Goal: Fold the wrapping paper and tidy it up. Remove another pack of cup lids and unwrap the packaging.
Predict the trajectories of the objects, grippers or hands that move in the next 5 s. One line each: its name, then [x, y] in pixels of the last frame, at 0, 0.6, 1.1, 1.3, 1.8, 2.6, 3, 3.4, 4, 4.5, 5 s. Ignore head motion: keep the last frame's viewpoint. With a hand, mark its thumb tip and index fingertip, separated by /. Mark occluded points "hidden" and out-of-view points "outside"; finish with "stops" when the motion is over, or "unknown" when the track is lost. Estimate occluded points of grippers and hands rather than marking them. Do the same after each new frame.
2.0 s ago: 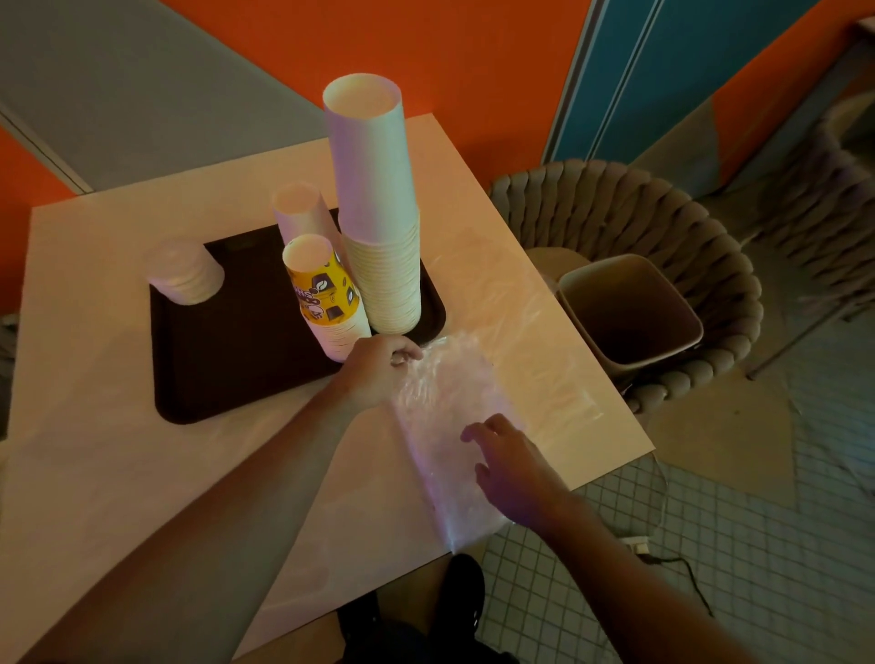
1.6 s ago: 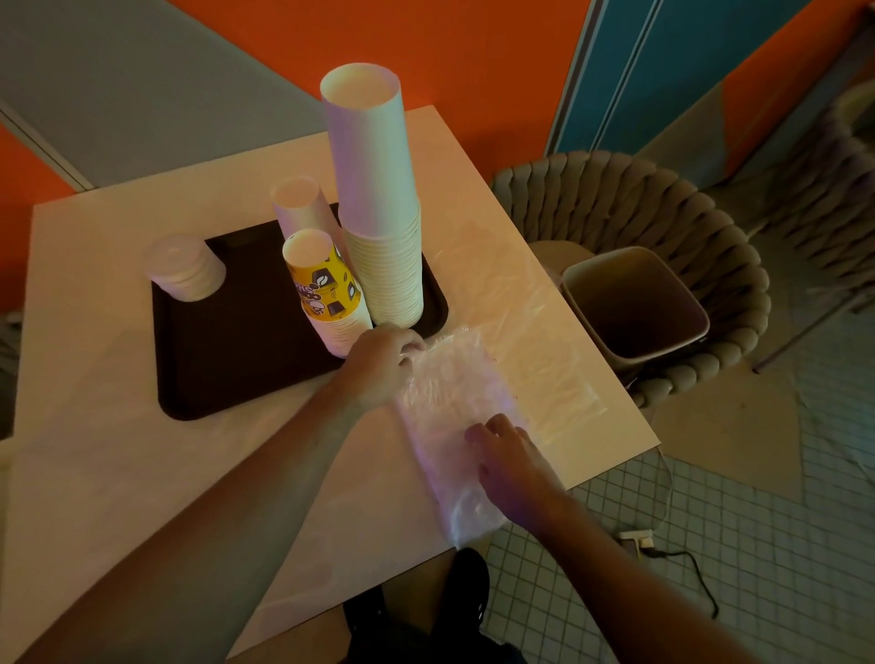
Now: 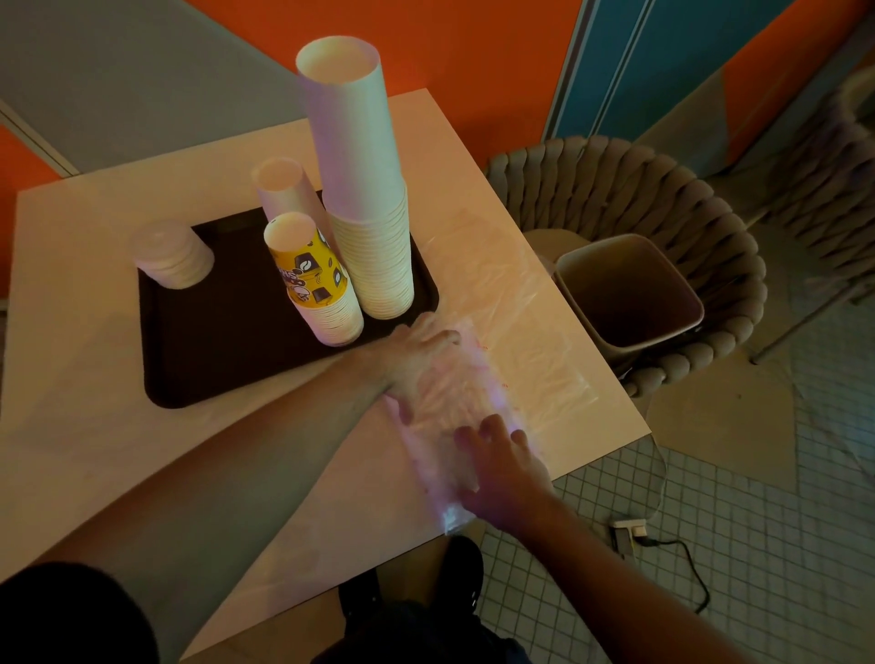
stack of white cup lids: hidden hidden hidden [10, 446] [10, 446] [30, 437] [45, 434] [37, 437] outside outside outside
clear plastic lid wrapper: hidden hidden hidden [10, 446] [10, 446] [30, 437] [45, 434] [43, 437] outside outside outside
left hand: [438, 396]/[451, 349] [403, 406]/[408, 374] [250, 466]/[251, 440] [158, 499]/[155, 479] outside [14, 447]/[24, 458] [33, 434]/[41, 450] [25, 434]/[40, 451] outside outside outside
right hand: [452, 486]/[459, 432] [438, 454]/[427, 430] [312, 468]/[300, 458] [229, 480]/[216, 471] outside [21, 400]/[18, 361] [22, 400]/[17, 359] [19, 399]/[16, 360] outside outside outside/[64, 325]

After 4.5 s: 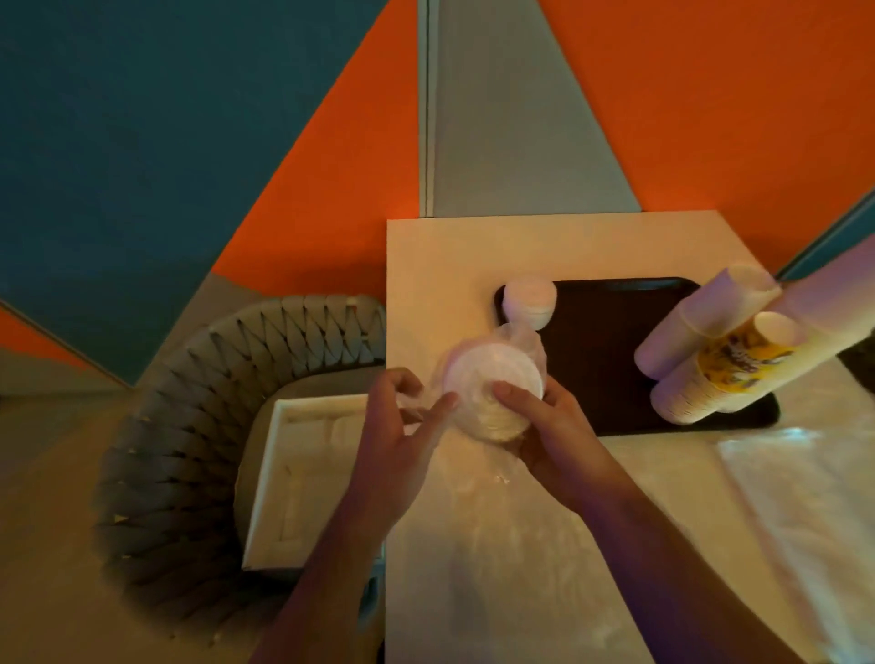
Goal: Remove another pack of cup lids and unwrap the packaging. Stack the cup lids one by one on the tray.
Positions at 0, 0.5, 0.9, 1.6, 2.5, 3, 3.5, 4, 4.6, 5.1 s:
stack of white cup lids: [492, 390] [623, 379] [644, 389] [601, 367] [583, 362] [580, 352] [588, 349] [590, 343] [581, 341] [603, 365]
clear plastic lid wrapper: [495, 372] [624, 354] [660, 415] [644, 402] [666, 399] [663, 389] [669, 399] [665, 408] [622, 416] [604, 505]
left hand: [467, 395]/[434, 382] [613, 434]/[609, 448] [704, 400]/[605, 328] [612, 350]/[578, 321] [609, 367]/[575, 319] [612, 351]/[581, 309] [622, 337]/[593, 311] [627, 352]/[580, 315] [597, 345]/[535, 294] [618, 364]/[601, 293]
right hand: [486, 388]/[491, 367] [647, 369]/[610, 357] [666, 375]/[642, 352] [659, 396]/[671, 373] [678, 387]/[667, 385] [669, 389]/[668, 366] [681, 386]/[713, 403] [655, 388]/[652, 350] [620, 428]/[624, 424] [635, 346]/[635, 311]

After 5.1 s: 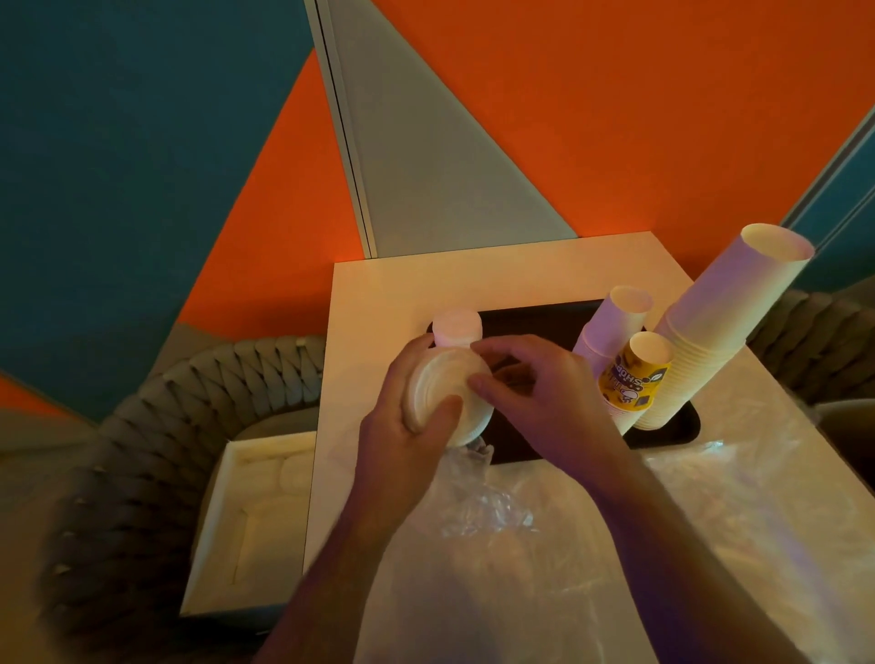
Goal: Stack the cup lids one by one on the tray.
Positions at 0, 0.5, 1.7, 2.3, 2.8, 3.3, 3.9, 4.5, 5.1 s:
stack of white cup lids: [448, 396] [477, 402] [410, 417] [424, 410] [423, 409] [430, 412] [404, 400] [389, 392] [379, 395]
white cup lid: hidden [483, 398] [477, 417] [477, 417] [477, 417] [477, 417] [477, 417] [477, 417] hidden
white cup lid: hidden hidden hidden hidden hidden [430, 407] [432, 379] [490, 398] [484, 417]
left hand: [458, 395]/[429, 331] [489, 396]/[467, 346] [420, 412]/[391, 365] [438, 410]/[419, 357] [441, 407]/[420, 355] [453, 433]/[423, 360] [435, 387]/[406, 341] [396, 391]/[371, 345] [385, 397]/[361, 349]
right hand: [474, 377]/[475, 344] [502, 380]/[513, 366] [476, 375]/[469, 361] [444, 387]/[436, 362] [440, 386]/[452, 369] [447, 379]/[448, 368] [432, 443]/[436, 356] [482, 434]/[500, 394] [476, 446]/[488, 413]

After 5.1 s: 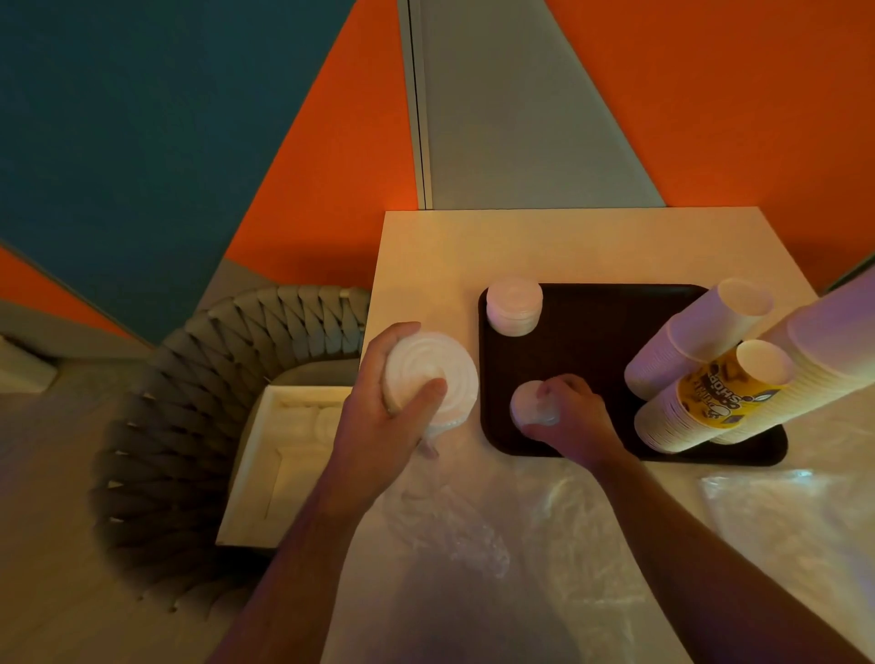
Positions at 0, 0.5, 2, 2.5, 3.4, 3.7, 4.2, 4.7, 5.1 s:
stack of white cup lids: [431, 381] [427, 387] [462, 392] [471, 390] [429, 385] [433, 385] [435, 380] [417, 386] [422, 389]
white cup lid: [535, 405] [531, 412] [528, 423] [528, 423] [528, 423] [528, 423] [528, 423] [528, 423] hidden
white cup lid: hidden hidden hidden [473, 407] [484, 396] [484, 399] [538, 355] [528, 406] [521, 411]
left hand: [437, 382]/[416, 327] [435, 389]/[413, 331] [473, 393]/[457, 327] [486, 392]/[475, 329] [467, 384]/[444, 327] [471, 380]/[447, 329] [450, 377]/[427, 329] [426, 385]/[411, 338] [431, 389]/[417, 342]
right hand: [521, 433]/[538, 399] [519, 444]/[528, 422] [485, 376]/[494, 353] [495, 378]/[507, 347] [500, 373]/[515, 320] [462, 439]/[481, 348] [522, 378]/[542, 344] [516, 438]/[536, 391] [511, 443]/[527, 393]

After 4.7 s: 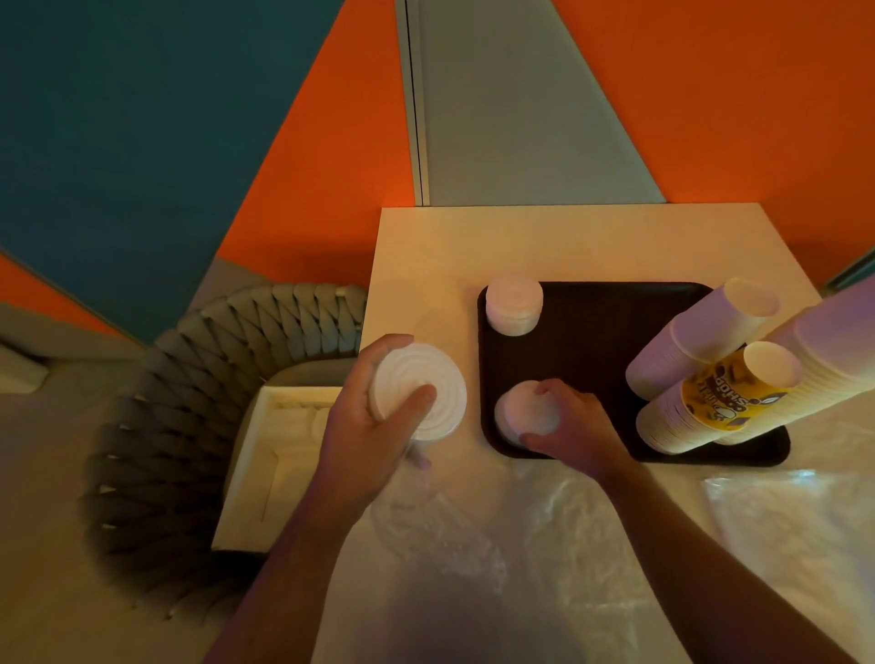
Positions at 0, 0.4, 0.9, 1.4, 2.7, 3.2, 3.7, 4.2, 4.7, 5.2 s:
stack of white cup lids: [418, 392] [423, 394] [414, 398] [413, 401] [449, 409] [463, 412] [448, 425] [450, 431] [427, 405] [414, 409]
white cup lid: [530, 409] [523, 413] [539, 391] [517, 410] [532, 440] [532, 440] [532, 440] [532, 440] [532, 440] hidden
white cup lid: hidden hidden hidden hidden hidden [467, 409] [484, 375] [485, 379] [543, 380] [518, 408]
left hand: [427, 390]/[411, 342] [433, 394]/[418, 347] [425, 396]/[408, 349] [423, 399]/[408, 352] [465, 403]/[454, 351] [476, 406]/[469, 352] [481, 402]/[456, 363] [477, 390]/[467, 401] [446, 406]/[415, 352] [426, 410]/[398, 357]
right hand: [517, 440]/[538, 392] [513, 445]/[528, 394] [518, 419]/[545, 373] [506, 442]/[521, 397] [477, 389]/[473, 359] [482, 390]/[495, 365] [516, 368]/[526, 351] [463, 440]/[491, 352] [521, 411]/[549, 367] [508, 440]/[526, 395]

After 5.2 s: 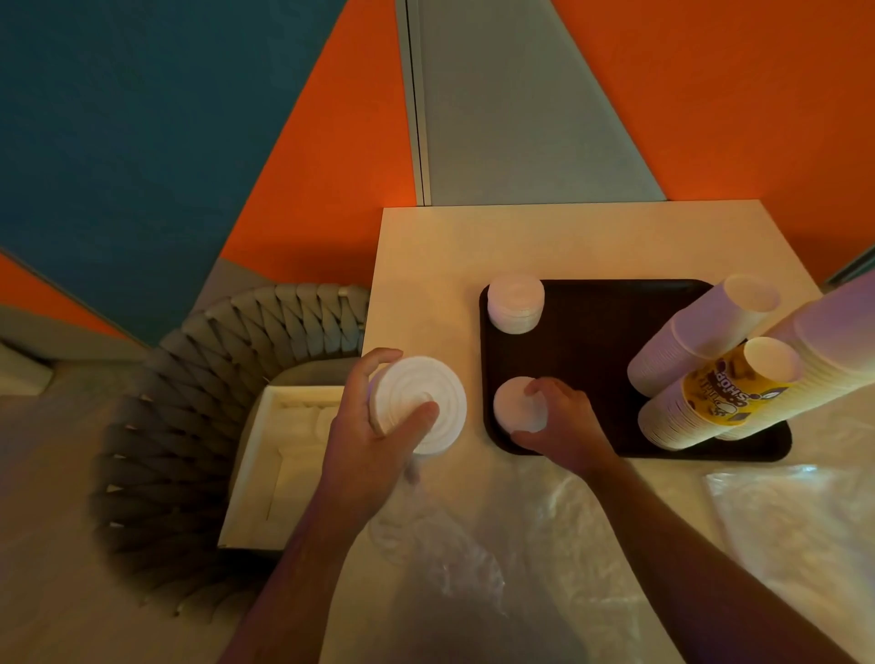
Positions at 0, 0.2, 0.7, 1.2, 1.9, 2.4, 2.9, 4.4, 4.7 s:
stack of white cup lids: [418, 405] [420, 404] [440, 404] [456, 404] [485, 396] [468, 409] [439, 390] [416, 407] [433, 405]
white cup lid: [521, 405] [521, 407] [532, 422] [532, 422] [532, 422] [532, 422] [532, 422] hidden hidden
white cup lid: hidden hidden hidden hidden [491, 393] [508, 366] [491, 376] [525, 408] [526, 408]
left hand: [430, 406]/[402, 354] [433, 408]/[405, 356] [453, 409]/[433, 352] [477, 417]/[445, 348] [488, 396]/[491, 338] [490, 377]/[477, 345] [485, 365]/[468, 344] [433, 417]/[404, 346] [447, 418]/[423, 351]
right hand: [510, 436]/[528, 392] [510, 439]/[527, 393] [492, 370]/[492, 343] [486, 391]/[481, 365] [506, 378]/[527, 372] [531, 351]/[534, 353] [475, 434]/[494, 349] [510, 444]/[536, 396] [526, 396]/[536, 356]

